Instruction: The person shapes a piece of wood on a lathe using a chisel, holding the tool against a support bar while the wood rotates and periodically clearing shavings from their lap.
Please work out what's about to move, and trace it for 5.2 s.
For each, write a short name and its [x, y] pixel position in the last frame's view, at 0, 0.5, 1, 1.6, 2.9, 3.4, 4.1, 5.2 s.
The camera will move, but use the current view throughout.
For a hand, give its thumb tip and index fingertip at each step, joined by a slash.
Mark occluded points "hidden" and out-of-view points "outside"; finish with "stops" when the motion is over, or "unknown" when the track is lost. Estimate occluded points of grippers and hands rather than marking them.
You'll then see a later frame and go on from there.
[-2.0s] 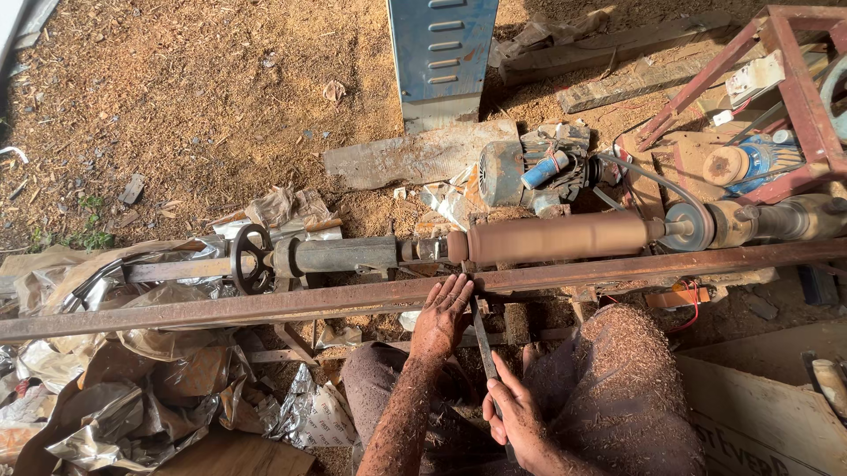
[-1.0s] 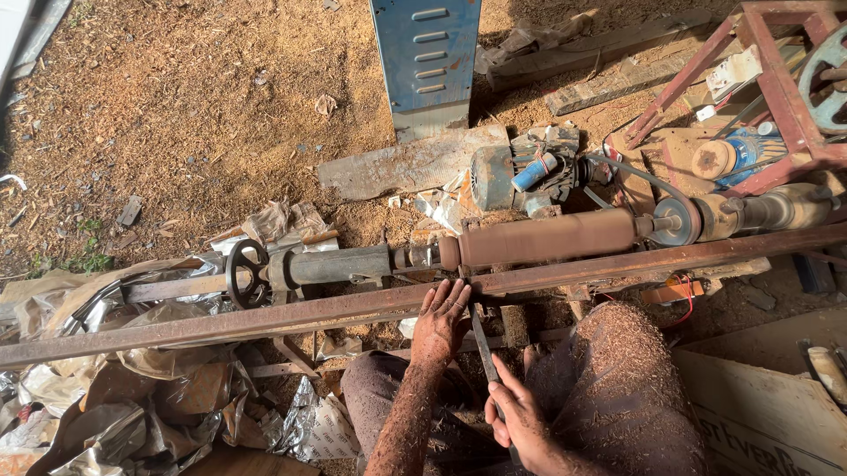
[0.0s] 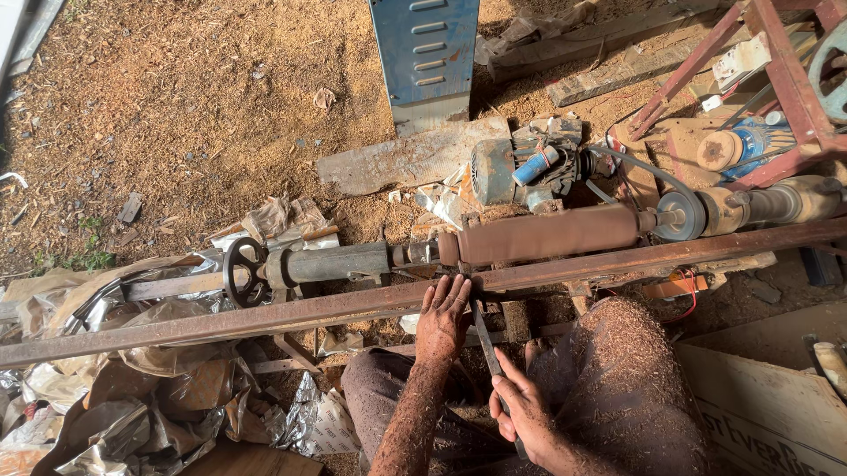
narrow pointed steel chisel: [491, 357] [489, 356] [503, 348] [498, 359] [500, 355] [493, 357] [500, 350] [511, 343]
right hand: [497, 381]/[499, 353] [494, 381]/[497, 351] [515, 373]/[513, 343] [502, 375]/[502, 348] [508, 381]/[509, 351] [500, 380]/[503, 350] [512, 376]/[509, 347] [527, 368]/[523, 340]

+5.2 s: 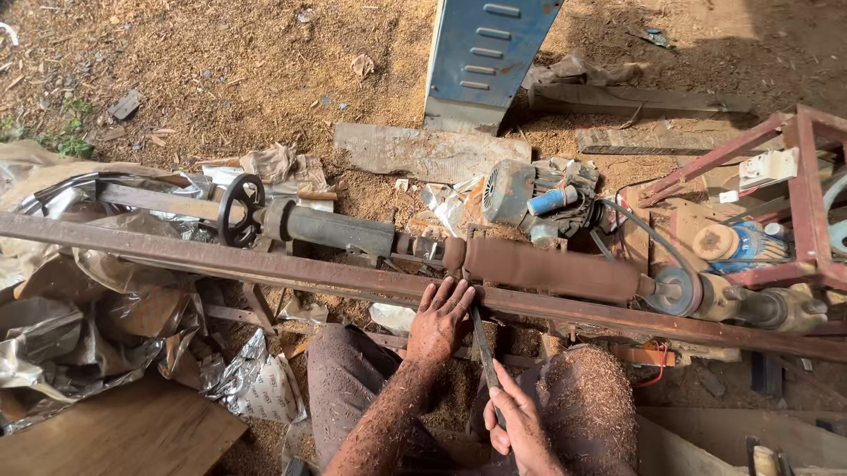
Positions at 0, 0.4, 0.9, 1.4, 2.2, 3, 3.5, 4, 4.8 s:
narrow pointed steel chisel: [487, 365] [492, 370] [493, 362] [492, 364] [497, 359] [501, 383] [502, 393] [502, 396] [498, 430]
left hand: [466, 318]/[469, 286] [469, 319]/[469, 286] [471, 320]/[470, 286] [471, 321]/[470, 288] [471, 323]/[468, 289] [299, 375]/[302, 373] outside unknown
right hand: [496, 393]/[498, 365] [500, 391]/[501, 363] [504, 391]/[505, 362] [503, 392]/[504, 364] [512, 386]/[507, 359] [518, 429]/[517, 398] [518, 450]/[520, 408] [525, 449]/[520, 410] outside/[523, 443]

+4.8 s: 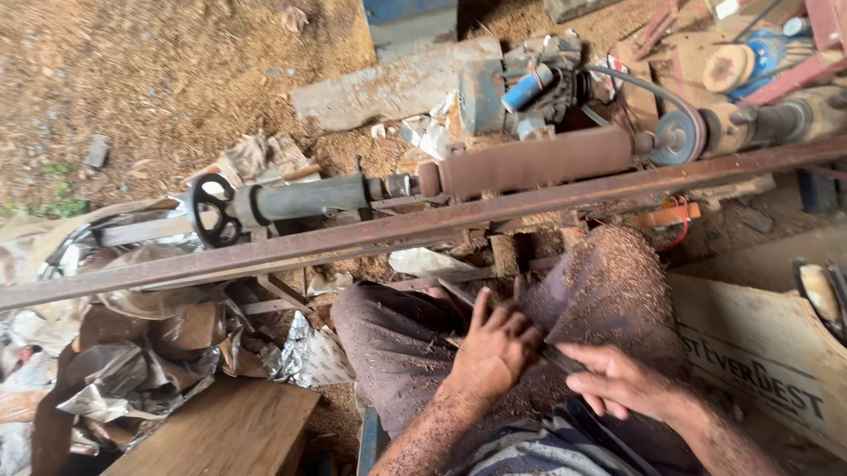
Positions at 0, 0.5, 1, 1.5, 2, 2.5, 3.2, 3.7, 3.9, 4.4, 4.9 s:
narrow pointed steel chisel: [527, 340] [534, 347] [531, 348] [517, 327] [489, 300] [467, 303] [460, 300] stops
left hand: [543, 365]/[542, 325] [545, 370]/[541, 339] [539, 362]/[537, 334] [511, 337]/[507, 281] [472, 293]/[464, 242] [452, 260]/[450, 218] [449, 258]/[450, 219] [449, 258]/[448, 218] [448, 259]/[449, 219] [439, 258]/[448, 219] [447, 262]/[448, 221]
right hand: [573, 379]/[558, 345] [574, 378]/[555, 351] [563, 375]/[546, 354] [534, 355]/[526, 328] [503, 335]/[503, 307] [466, 319]/[475, 287] [459, 320]/[471, 291] stops

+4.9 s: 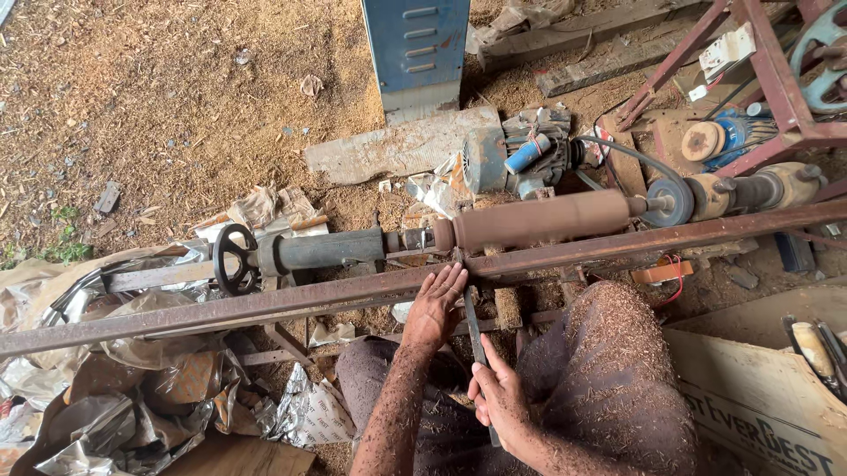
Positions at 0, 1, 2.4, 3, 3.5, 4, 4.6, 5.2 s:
narrow pointed steel chisel: [476, 348] [487, 351] [504, 350] [589, 312] hidden hidden hidden hidden
left hand: [462, 308]/[464, 268] [466, 307]/[464, 267] [455, 325]/[457, 291] [339, 369]/[340, 380] unknown
right hand: [477, 371]/[487, 340] [487, 368]/[492, 336] [527, 390]/[525, 354] [582, 336]/[576, 321] [764, 308]/[754, 309] [764, 350]/[767, 364] [760, 302]/[739, 303] [724, 369]/[676, 367]

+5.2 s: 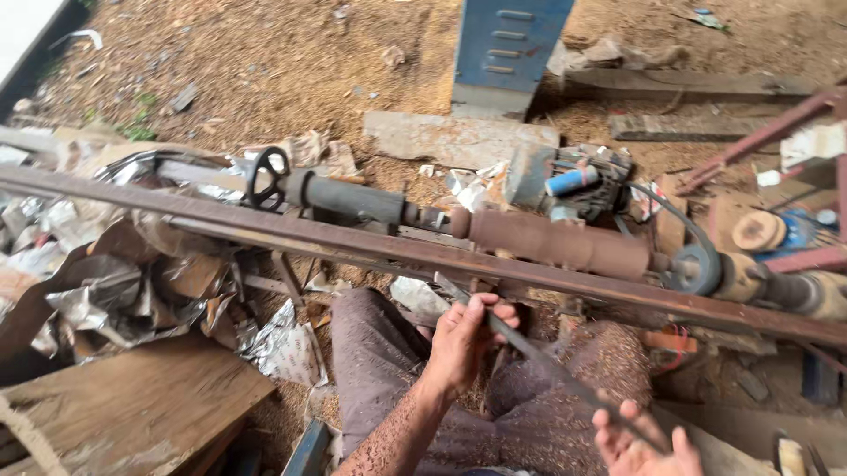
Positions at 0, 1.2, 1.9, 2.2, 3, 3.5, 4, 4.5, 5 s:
long flat steel chisel: [545, 362] [487, 333] [467, 338] [450, 332] [412, 327] [390, 319] [363, 308] [354, 295] [355, 294]
left hand: [471, 298]/[493, 295] [455, 285]/[465, 255] [446, 286]/[452, 254] [436, 284]/[447, 253] [419, 276]/[436, 250] [410, 269]/[431, 247] [404, 262]/[426, 240] [399, 256]/[425, 236] [395, 253]/[423, 237]
right hand: [675, 426]/[630, 410] [501, 381]/[507, 357] [472, 385]/[475, 366] [450, 383]/[443, 376] [392, 369]/[389, 371] [363, 349]/[360, 348] [337, 325]/[334, 321] [326, 309]/[330, 298] [326, 312]/[323, 317]

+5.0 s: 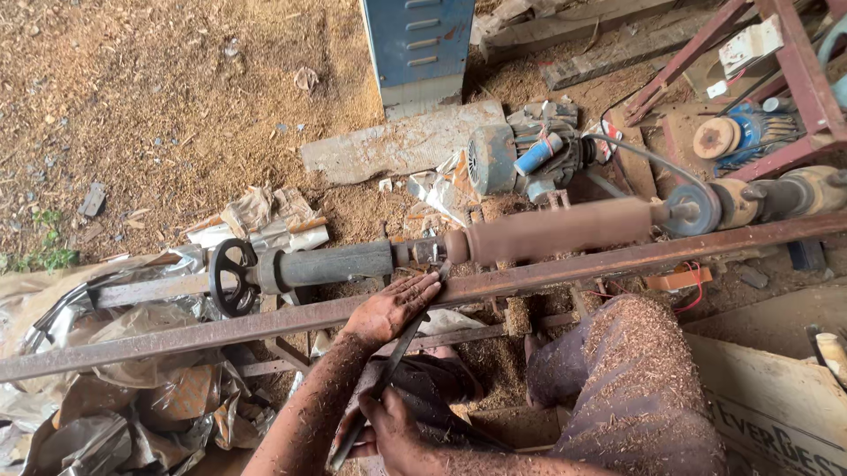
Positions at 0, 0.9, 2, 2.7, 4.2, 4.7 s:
long flat steel chisel: [390, 366] [380, 371] [507, 387] [450, 378] [490, 374] [502, 374]
left hand: [415, 307]/[438, 281] [412, 306]/[438, 280] [461, 335]/[479, 303] [452, 322]/[467, 293] [464, 318]/[479, 288] [461, 322]/[478, 286]
right hand: [366, 396]/[363, 400] [357, 392]/[349, 387] [528, 429]/[513, 431] [443, 422]/[435, 414] [497, 415]/[484, 406] [513, 412]/[499, 401]

